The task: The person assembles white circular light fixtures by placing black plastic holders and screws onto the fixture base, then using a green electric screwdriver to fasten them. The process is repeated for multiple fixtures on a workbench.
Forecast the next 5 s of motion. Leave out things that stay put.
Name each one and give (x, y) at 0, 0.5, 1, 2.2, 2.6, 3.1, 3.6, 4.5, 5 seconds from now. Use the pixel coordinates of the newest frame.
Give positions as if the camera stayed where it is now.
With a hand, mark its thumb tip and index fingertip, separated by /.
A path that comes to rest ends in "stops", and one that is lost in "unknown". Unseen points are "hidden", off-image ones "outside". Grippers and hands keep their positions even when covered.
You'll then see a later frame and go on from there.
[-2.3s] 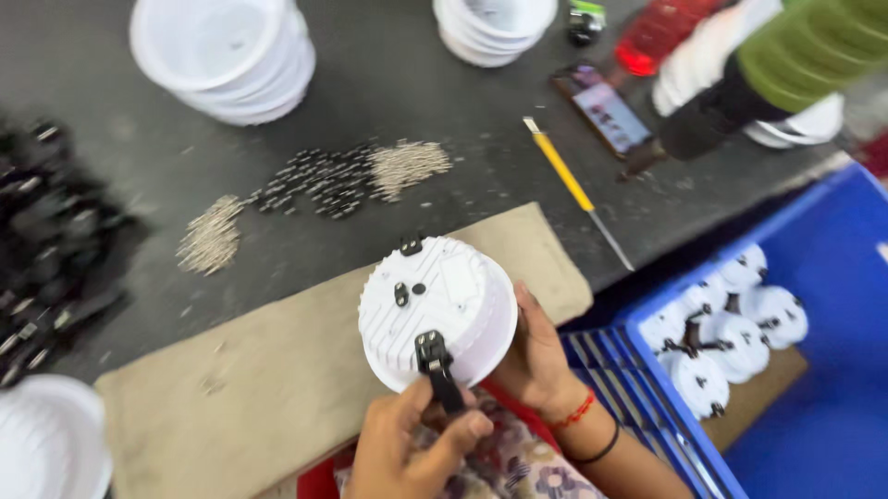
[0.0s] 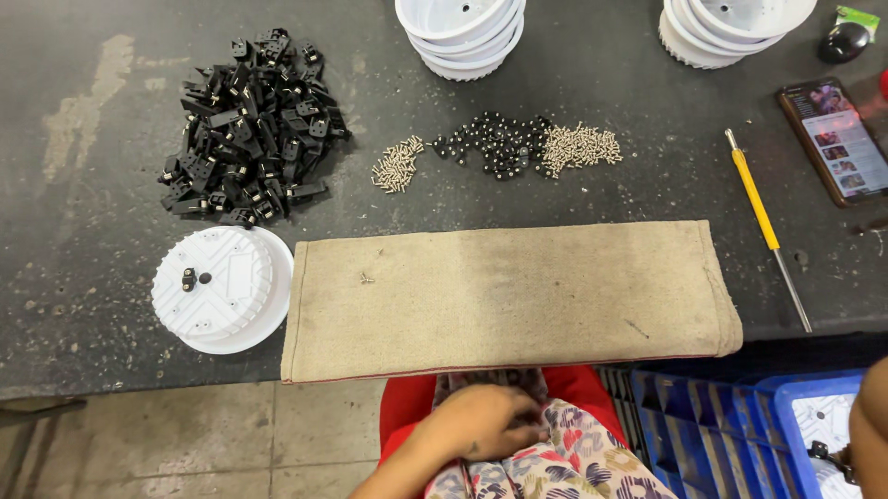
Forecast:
white round fixture base: (458, 11) outside hidden (516, 286) stops
green electric screwdriver: outside outside outside (716, 200) (684, 193) (691, 208) (692, 228) (670, 207) (693, 202)
left hand: (541, 436)/(536, 415) (498, 50)/(484, 16) unknown

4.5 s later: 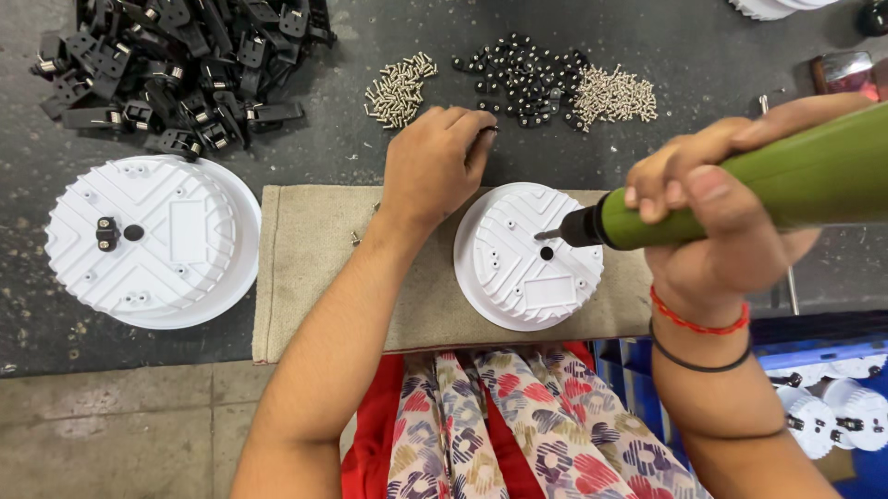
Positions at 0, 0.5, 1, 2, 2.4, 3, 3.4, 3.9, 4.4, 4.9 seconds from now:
white round fixture base: (529, 256) (529, 256) (529, 256) (529, 256) (529, 256) (535, 255) (536, 255) (535, 253) (527, 230) (523, 228)
green electric screwdriver: (742, 191) (778, 191) (780, 220) (750, 197) (754, 196) (743, 190) (736, 187) (770, 165) (802, 232) (780, 239)
small black two-screw clamp: (491, 130) (520, 138) (565, 241) (557, 239) (556, 239) (557, 226) stops
left hand: (487, 132)/(487, 122) (509, 147)/(511, 135) (526, 251)/(544, 237) (533, 249)/(544, 234) (532, 248)/(541, 239) (507, 231)/(502, 189) (508, 231)/(502, 191) (583, 292)/(522, 201) (566, 286)/(531, 165) (536, 291)/(539, 165)
right hand: (712, 171)/(760, 139) (753, 172)/(799, 142) (800, 195)/(831, 176) (745, 163)/(782, 140) (698, 169)/(759, 137) (739, 157)/(780, 133) (711, 160)/(751, 132) (770, 125)/(807, 92) (792, 204)/(833, 187) (751, 216)/(799, 190)

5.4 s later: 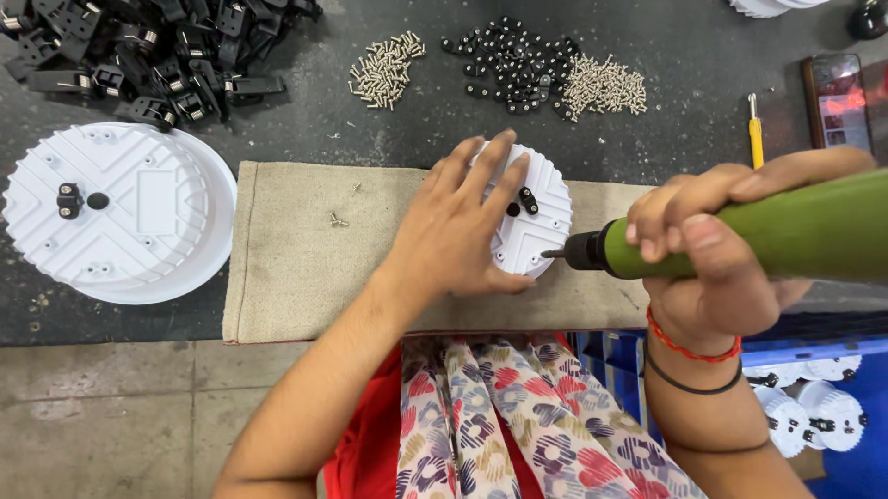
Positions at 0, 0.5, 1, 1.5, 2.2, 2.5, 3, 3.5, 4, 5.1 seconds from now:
green electric screwdriver: (735, 233) (742, 237) (710, 227) (722, 247) (763, 240) (769, 227) (730, 214) (709, 222) (704, 209) outside
black plastic spring holder: (254, 87) (254, 87) (254, 87) (254, 89) (519, 239) (509, 234) (507, 240) (507, 238) (508, 237) (558, 321)
left hand: (525, 280)/(516, 154) (537, 266)/(482, 163) (517, 261)/(477, 155) (258, 113)/(252, 79) (513, 255)/(530, 233) (511, 296)/(500, 252) (523, 248)/(508, 207) (524, 246)/(511, 206) (526, 240)/(510, 206) (546, 343)/(561, 297)
right hand: (711, 217)/(760, 184) (724, 211)/(772, 183) (711, 202)/(756, 174) (744, 227)/(777, 203) (778, 228)/(807, 205) (774, 212)/(804, 190) (718, 197)/(761, 161) (684, 206)/(743, 156) (691, 190)/(746, 151) (686, 287)/(603, 235)

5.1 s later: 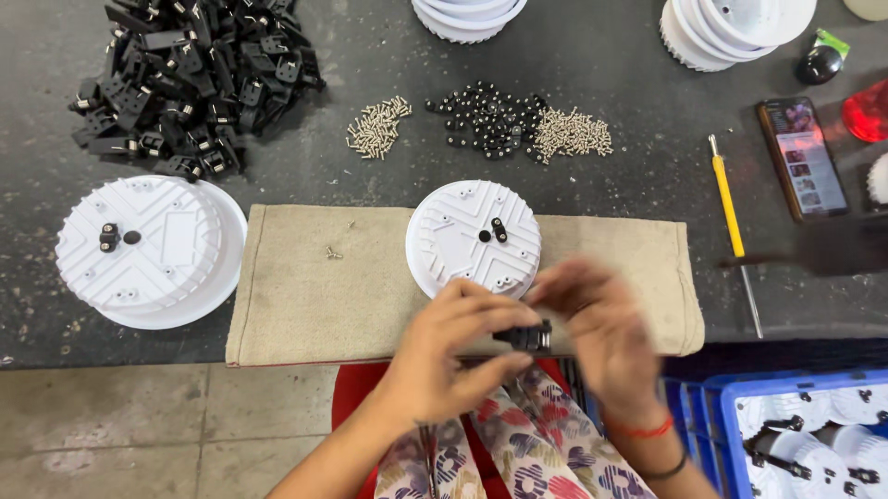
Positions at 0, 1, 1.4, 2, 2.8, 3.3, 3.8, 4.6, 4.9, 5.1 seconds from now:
black plastic spring holder: (524, 337) (514, 378) (506, 300) (497, 298) (485, 289) stops
left hand: (521, 362)/(530, 317) (522, 403)/(512, 384) (517, 328)/(493, 297) (508, 330)/(500, 336) (490, 295)/(496, 329) (492, 301)/(490, 337) (496, 299)/(494, 337) (486, 305)/(483, 343) stops
right hand: (648, 305)/(575, 263) (513, 406)/(525, 385) (510, 307)/(508, 318) (507, 302)/(498, 351) (590, 204)/(583, 201) (550, 167)/(550, 158) (555, 181)/(565, 171) (506, 177)/(502, 169) (503, 183)/(496, 177) (511, 186)/(507, 181)

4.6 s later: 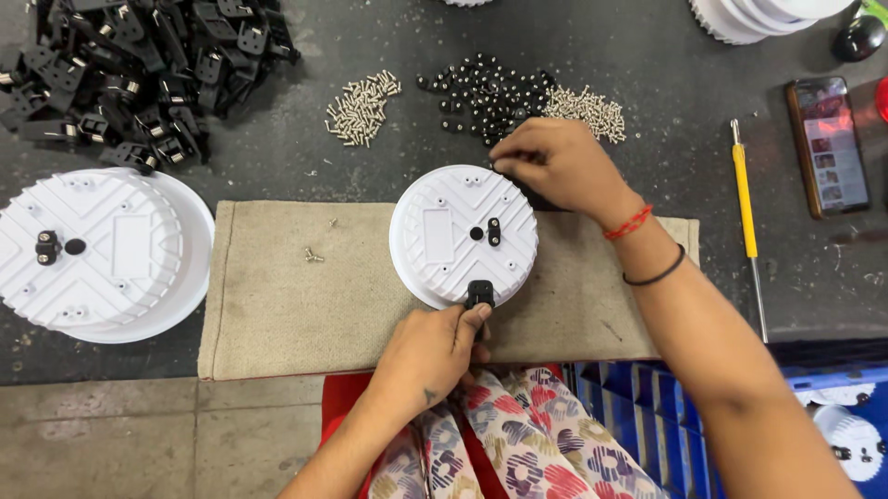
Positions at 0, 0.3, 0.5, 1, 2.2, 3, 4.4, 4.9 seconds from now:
right hand: (504, 164)/(501, 154) (501, 171)/(493, 163) (510, 173)/(506, 167) (535, 188)/(534, 177) (573, 152)/(574, 141) (562, 169)/(562, 160) (505, 305)/(489, 283) (505, 300)/(484, 278)

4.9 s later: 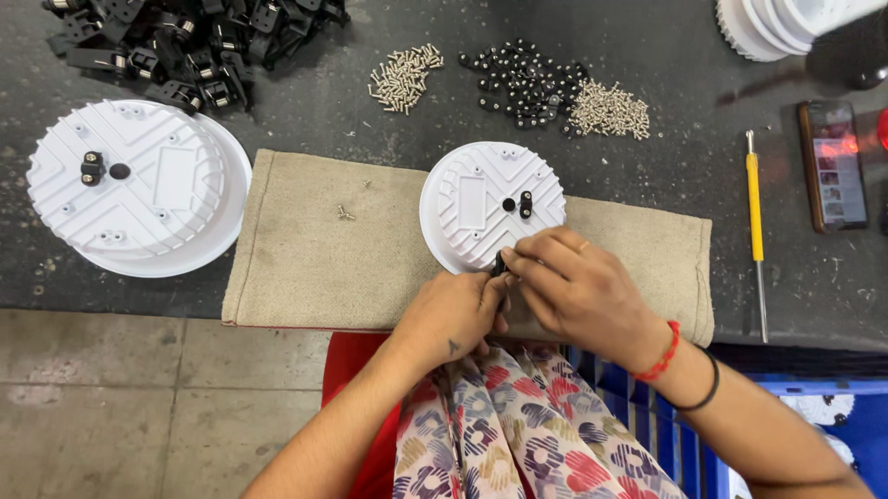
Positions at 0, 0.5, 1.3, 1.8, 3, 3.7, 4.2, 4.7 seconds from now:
white round fixture base: (493, 212) (493, 212) (493, 212) (493, 212) (493, 212) (500, 224) (503, 228) (507, 229)
green electric screwdriver: hidden hidden (706, 247) (706, 246) (691, 238) (734, 176) (765, 234) (736, 249)
black plastic spring holder: (501, 266) (506, 265) (515, 264) (516, 264) (517, 262) (503, 260) (501, 209) (498, 162)
left hand: (504, 276)/(498, 315) (509, 277)/(494, 316) (516, 275)/(498, 329) (518, 275)/(500, 329) (521, 275)/(501, 330) (521, 273)/(478, 291) (538, 162)/(494, 124) (526, 172)/(495, 151)
right hand: (525, 277)/(507, 253) (876, 161)/(885, 143) (676, 216)/(722, 203) (668, 219)/(720, 199) (635, 214)/(681, 188) (704, 154)/(741, 133) (717, 209)/(762, 184) (665, 228)/(707, 210)

